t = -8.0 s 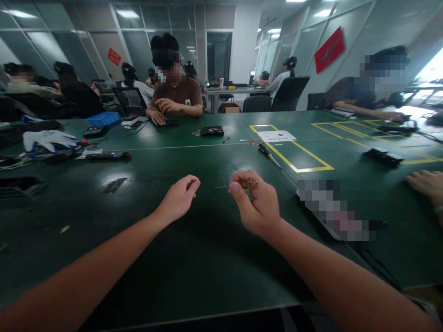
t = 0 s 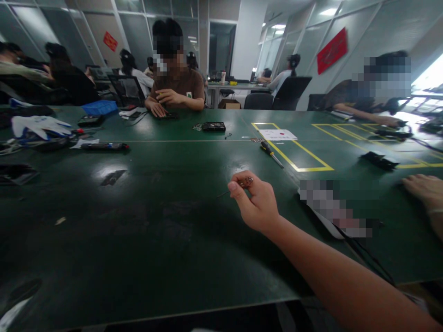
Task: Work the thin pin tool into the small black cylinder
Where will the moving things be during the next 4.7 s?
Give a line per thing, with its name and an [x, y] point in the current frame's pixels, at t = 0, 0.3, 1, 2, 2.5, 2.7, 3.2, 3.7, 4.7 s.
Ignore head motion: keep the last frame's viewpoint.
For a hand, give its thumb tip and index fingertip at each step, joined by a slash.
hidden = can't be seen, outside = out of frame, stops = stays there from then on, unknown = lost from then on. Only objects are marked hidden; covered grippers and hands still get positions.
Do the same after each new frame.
small black cylinder with silver rim: hidden [87, 194] [211, 201] [206, 197] [206, 196] [206, 197] [206, 196] [205, 195] [200, 191]
thin pin tool with amber handle: [237, 186] [242, 185] [245, 192] [235, 195] [237, 193] [236, 195] [235, 194] [232, 182] [229, 192]
right hand: [230, 182]/[232, 188] [236, 180]/[237, 187] [240, 189]/[239, 194] [228, 196]/[228, 198] [232, 192]/[231, 196] [231, 194]/[230, 198] [229, 195]/[227, 196] [234, 173]/[233, 178] [224, 195]/[220, 194]

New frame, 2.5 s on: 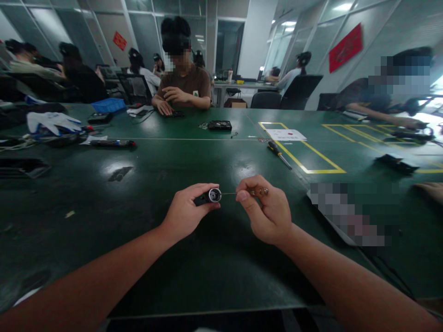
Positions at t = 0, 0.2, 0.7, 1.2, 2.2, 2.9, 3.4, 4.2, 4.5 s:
small black cylinder with silver rim: [212, 196] [212, 196] [211, 195] [211, 194] [206, 189] [204, 189] [205, 190] [208, 191] [203, 189]
thin pin tool with amber handle: [245, 193] [244, 195] [243, 194] [240, 181] [237, 192] [234, 184] [238, 185] [240, 185] [233, 183]
left hand: [218, 204]/[219, 187] [217, 203]/[218, 187] [218, 204]/[219, 187] [213, 201]/[217, 185] [209, 197]/[210, 179] [207, 196]/[208, 180] [209, 196]/[209, 180] [211, 199]/[213, 185] [207, 196]/[208, 182]
right hand: [240, 192]/[239, 196] [239, 194]/[238, 199] [236, 194]/[235, 196] [242, 173]/[241, 178] [231, 194]/[227, 193] [234, 178]/[232, 179] [232, 183]/[230, 183] [233, 177]/[235, 184] [233, 182]/[230, 183]

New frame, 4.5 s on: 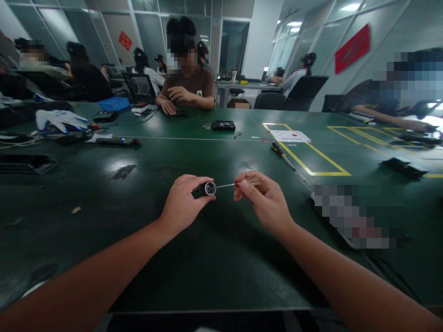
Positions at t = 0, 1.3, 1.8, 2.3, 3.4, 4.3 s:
right hand: [239, 182]/[235, 183] [243, 172]/[240, 178] [235, 184]/[235, 185] [241, 177]/[241, 179] [236, 177]/[237, 180] [244, 172]/[243, 176]

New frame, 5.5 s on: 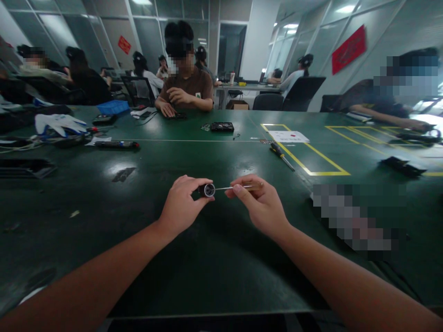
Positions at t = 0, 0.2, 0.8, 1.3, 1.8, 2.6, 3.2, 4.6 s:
small black cylinder with silver rim: [208, 190] [207, 190] [207, 191] [206, 190] [207, 190] [201, 183] [202, 183] [205, 187]
thin pin tool with amber handle: [237, 187] [236, 194] [236, 185] [235, 194] [236, 196] [228, 190] [233, 187] [234, 190]
left hand: [210, 197]/[212, 183] [211, 196]/[212, 183] [208, 195]/[211, 182] [208, 196]/[211, 183] [209, 196]/[210, 182] [204, 188]/[205, 175] [204, 190]/[204, 176] [208, 192]/[209, 180]
right hand: [232, 186]/[231, 186] [228, 196]/[226, 195] [239, 179]/[237, 181] [225, 197]/[224, 193] [224, 196]/[223, 192] [229, 190]/[221, 187] [232, 187]/[232, 188] [232, 183]/[230, 192]

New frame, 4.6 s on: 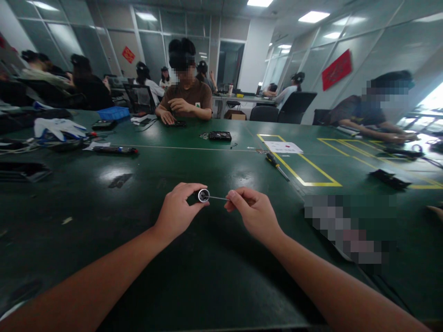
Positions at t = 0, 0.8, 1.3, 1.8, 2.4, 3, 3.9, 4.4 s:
right hand: [229, 192]/[226, 201] [223, 201]/[221, 208] [234, 185]/[231, 195] [223, 200]/[224, 206] [228, 195]/[226, 197] [233, 191]/[230, 190] [227, 195]/[225, 195] [235, 189]/[234, 191]

